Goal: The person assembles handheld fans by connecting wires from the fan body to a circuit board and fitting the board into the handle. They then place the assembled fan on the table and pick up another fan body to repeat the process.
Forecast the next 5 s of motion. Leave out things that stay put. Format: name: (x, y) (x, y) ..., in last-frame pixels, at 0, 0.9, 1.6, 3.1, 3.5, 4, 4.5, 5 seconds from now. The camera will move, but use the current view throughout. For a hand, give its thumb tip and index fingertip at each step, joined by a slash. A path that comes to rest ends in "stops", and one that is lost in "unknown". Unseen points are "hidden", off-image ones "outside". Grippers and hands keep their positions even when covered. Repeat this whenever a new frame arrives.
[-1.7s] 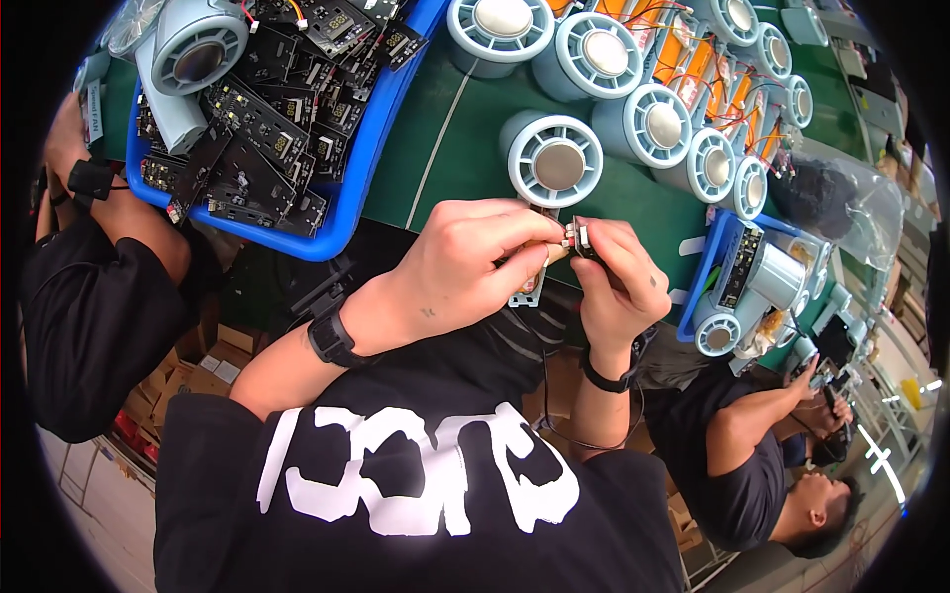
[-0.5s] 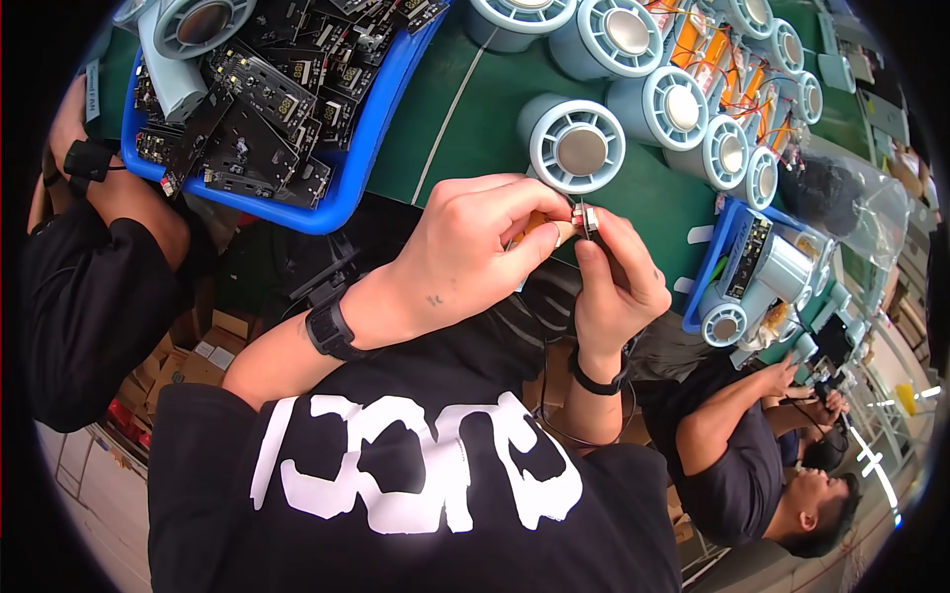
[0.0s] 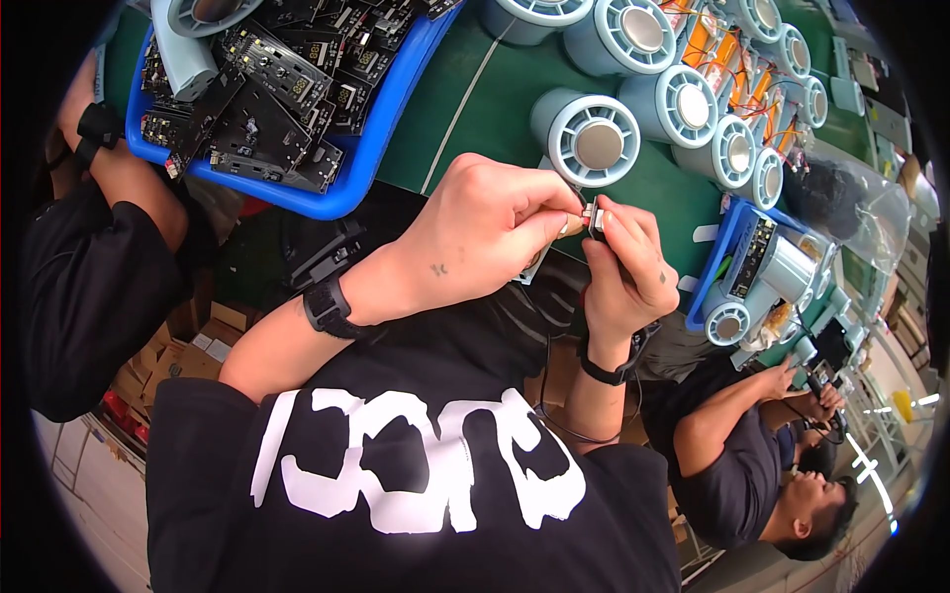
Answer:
black circuit board: (594, 219) (597, 214) (584, 229) (590, 226) (588, 210) (585, 193) (582, 178) (586, 175)
left hand: (563, 218)/(568, 212) (570, 224)/(590, 195) (561, 231)/(567, 217) (548, 158)/(529, 145) (520, 149)/(529, 142) (523, 174)/(550, 168) (536, 184)/(562, 158) (532, 191)/(569, 161)
right hand: (586, 230)/(601, 204) (596, 229)/(605, 202) (586, 239)/(588, 211) (576, 217)/(583, 171) (566, 221)/(567, 173) (560, 220)/(573, 170) (580, 195)/(607, 164) (574, 185)/(613, 156)

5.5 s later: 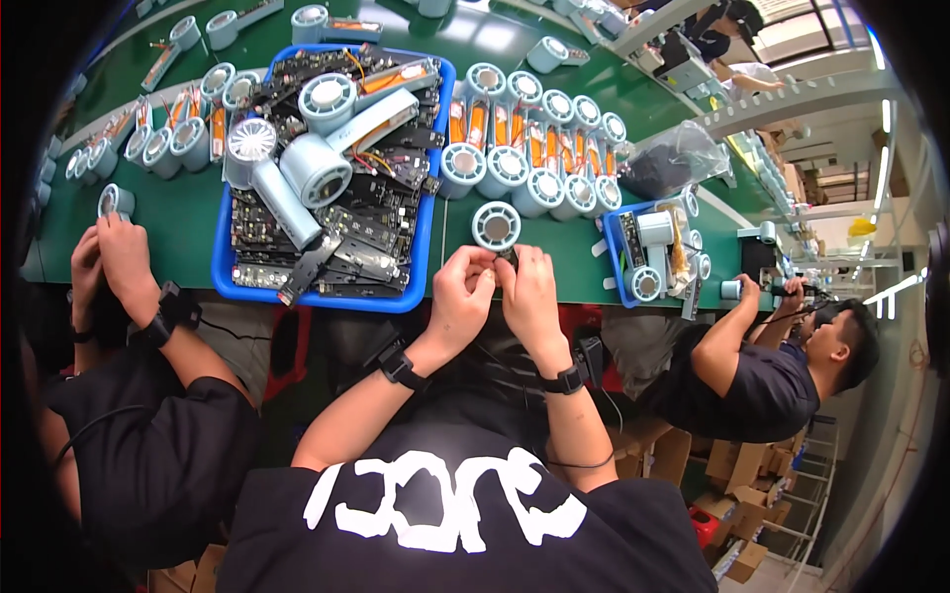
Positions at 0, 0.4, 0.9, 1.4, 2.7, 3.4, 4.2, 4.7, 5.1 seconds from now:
light blue fan body with orange battery: (499, 237) (562, 145) (501, 29) (627, 92) (627, 92) (627, 92) (627, 92) hidden hidden
black circuit board: (506, 258) (575, 168) (609, 116) (637, 73) hidden hidden hidden hidden hidden
light blue fan body with orange battery: (327, 25) (327, 25) (327, 25) (399, 10) (495, 222) stops
black circuit board: hidden hidden hidden hidden (306, 289) (459, 329) (456, 274) (461, 268) (464, 265)
left hand: (488, 269)/(491, 259) (493, 274)/(498, 272) (504, 281)/(505, 274) (501, 286)/(500, 278) (311, 291)/(296, 276) (467, 334)/(458, 300) (467, 274)/(452, 243) (471, 271)/(453, 236) (468, 271)/(458, 243)
right hand: (497, 263)/(512, 246) (554, 165)/(564, 176) (501, 52)/(519, 44) (422, 48)/(426, 40) (524, 290)/(539, 278) (473, 358)/(473, 347) (488, 267)/(489, 257) (486, 260)/(490, 251) (488, 257)/(491, 249)

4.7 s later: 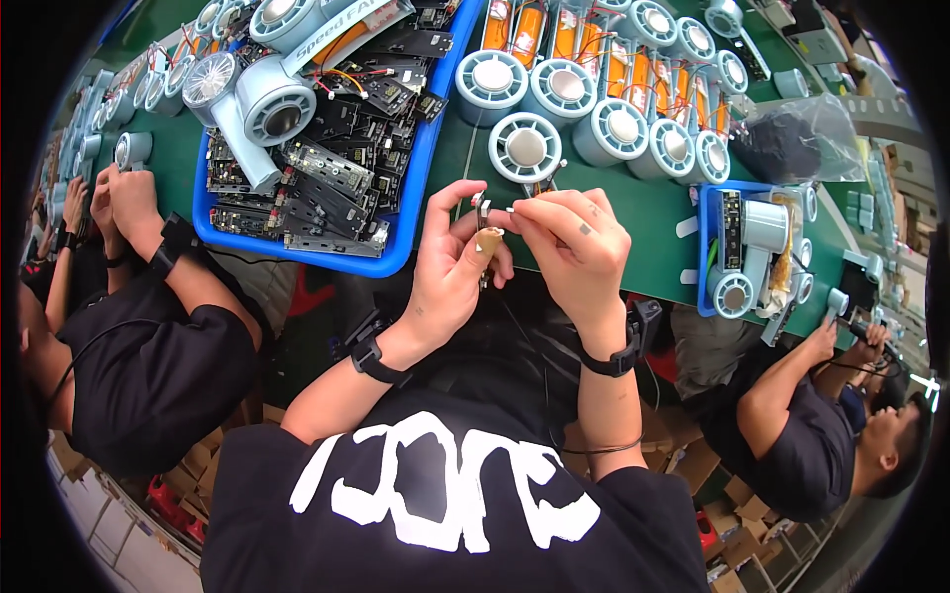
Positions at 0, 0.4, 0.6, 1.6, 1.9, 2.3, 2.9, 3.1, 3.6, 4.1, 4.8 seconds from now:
black circuit board: (482, 222) (491, 217) (500, 219) (499, 216) (500, 216) (508, 214) (513, 219) (513, 222) (512, 222) (503, 213) (593, 242)
left hand: (491, 231)/(484, 176) (493, 228)/(491, 185) (502, 226)/(507, 188) (506, 228)/(510, 190) (502, 229)/(508, 191) (506, 228)/(513, 192) (512, 235)/(504, 169) (514, 234)/(507, 171) (515, 237)/(521, 194) (509, 240)/(504, 186) (540, 237)/(556, 224)
right hand: (522, 215)/(523, 206) (523, 212)/(524, 204) (527, 211)/(529, 201) (524, 209)/(525, 199) (524, 209)/(525, 200) (525, 209)/(530, 194) (540, 223)/(532, 201) (541, 219)/(532, 199) (539, 223)/(536, 206) (558, 239)/(568, 199) (581, 273)/(599, 213)

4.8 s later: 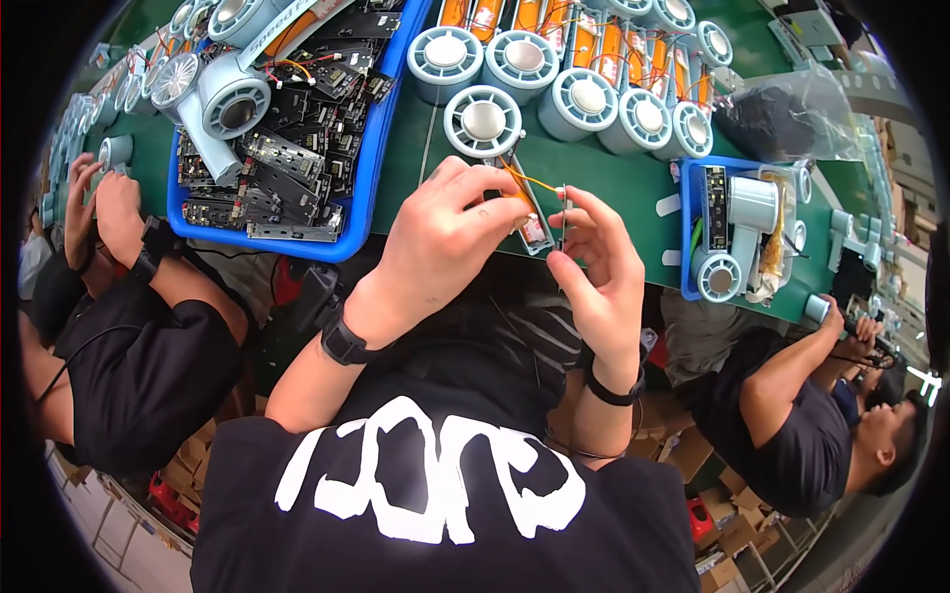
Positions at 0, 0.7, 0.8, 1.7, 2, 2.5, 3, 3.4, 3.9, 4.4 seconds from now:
black circuit board: (564, 219) (550, 221) (551, 219) (555, 215) (561, 217) (558, 227) (557, 151) (568, 165) (573, 186) (564, 206)
left hand: (506, 215)/(521, 200) (518, 211)/(524, 197) (520, 212)/(524, 199) (521, 215)/(520, 201) (529, 212)/(530, 190) (525, 222)/(532, 202) (511, 223)/(506, 204) (519, 209)/(528, 189) (523, 194)/(531, 183) (522, 200)/(534, 190)
right hand: (551, 253)/(569, 189) (540, 243)/(550, 198) (543, 242)/(551, 198) (553, 233)/(549, 199) (557, 240)/(548, 201) (566, 244)/(542, 204) (550, 144)/(532, 110) (552, 168)/(551, 135) (554, 203)/(553, 162) (556, 222)/(558, 181)

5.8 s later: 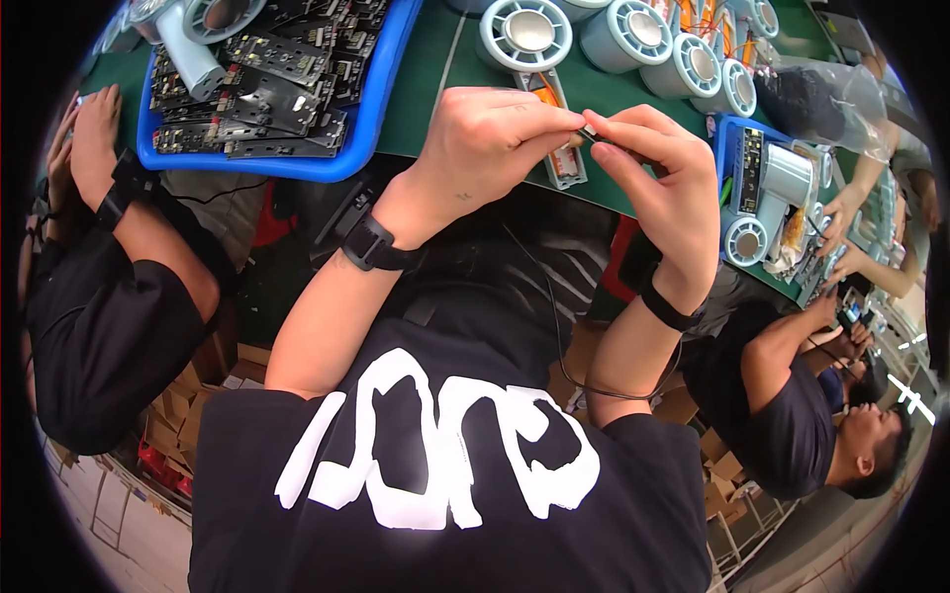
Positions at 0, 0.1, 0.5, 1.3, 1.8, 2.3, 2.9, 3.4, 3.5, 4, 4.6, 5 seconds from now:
black circuit board: (591, 136) (594, 132) (657, 154) (637, 131) (622, 102) (614, 81) (591, 91) (552, 62) (546, 50) (546, 58) (546, 67) (524, 55)
left hand: (560, 129)/(582, 115) (561, 132)/(582, 116) (539, 118)/(547, 83) (528, 96)/(533, 78) (532, 96)/(535, 76) (519, 119)/(545, 88) (514, 128)/(540, 88) (513, 146)/(544, 105) (512, 141)/(542, 97) (512, 136)/(538, 89) stops
right hand: (593, 149)/(586, 115) (598, 148)/(588, 112) (602, 121)/(583, 93) (576, 122)/(565, 86) (584, 121)/(563, 85) (582, 124)/(563, 89) (567, 112)/(572, 80) (572, 115)/(563, 83) (573, 114)/(562, 84) (574, 116)/(555, 84) (568, 119)/(580, 86) (565, 120)/(578, 84)

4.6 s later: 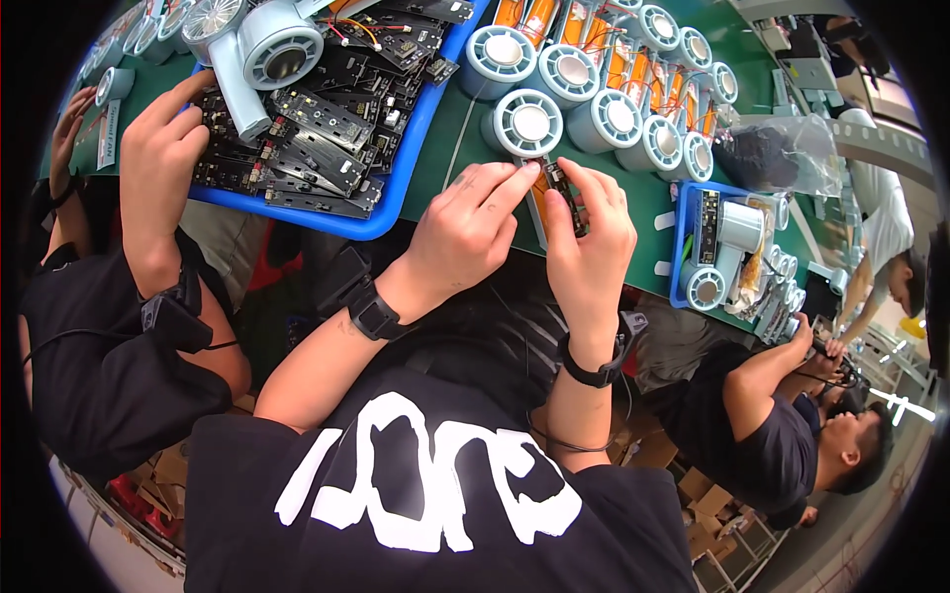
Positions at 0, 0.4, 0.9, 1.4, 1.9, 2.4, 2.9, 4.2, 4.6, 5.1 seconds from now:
light blue fan body with orange battery: (531, 151) (531, 151) (527, 150) (529, 136) (678, 60) outside hidden hidden hidden hidden
black circuit board: (566, 194) (554, 185) (513, 175) (527, 153) (586, 50) outside hidden hidden hidden hidden
light blue fan body with orange battery: hidden hidden hidden hidden outside outside outside outside (542, 196) (536, 188)
left hand: (506, 207)/(538, 170) (500, 209)/(533, 172) (485, 201)/(511, 163) (491, 196)/(520, 160) (487, 203)/(505, 189) (512, 200)/(521, 188) (505, 193)/(511, 189) (503, 260)/(514, 251) (403, 87)/(406, 50) (377, 33)/(375, 3)
right hand: (554, 195)/(564, 166) (551, 195)/(563, 165) (534, 192)/(551, 162) (545, 181)/(562, 156) (618, 137)/(643, 130) outside (526, 53)/(537, 4) (609, 66)/(633, 42) (544, 263)/(567, 254) (541, 252)/(564, 242)

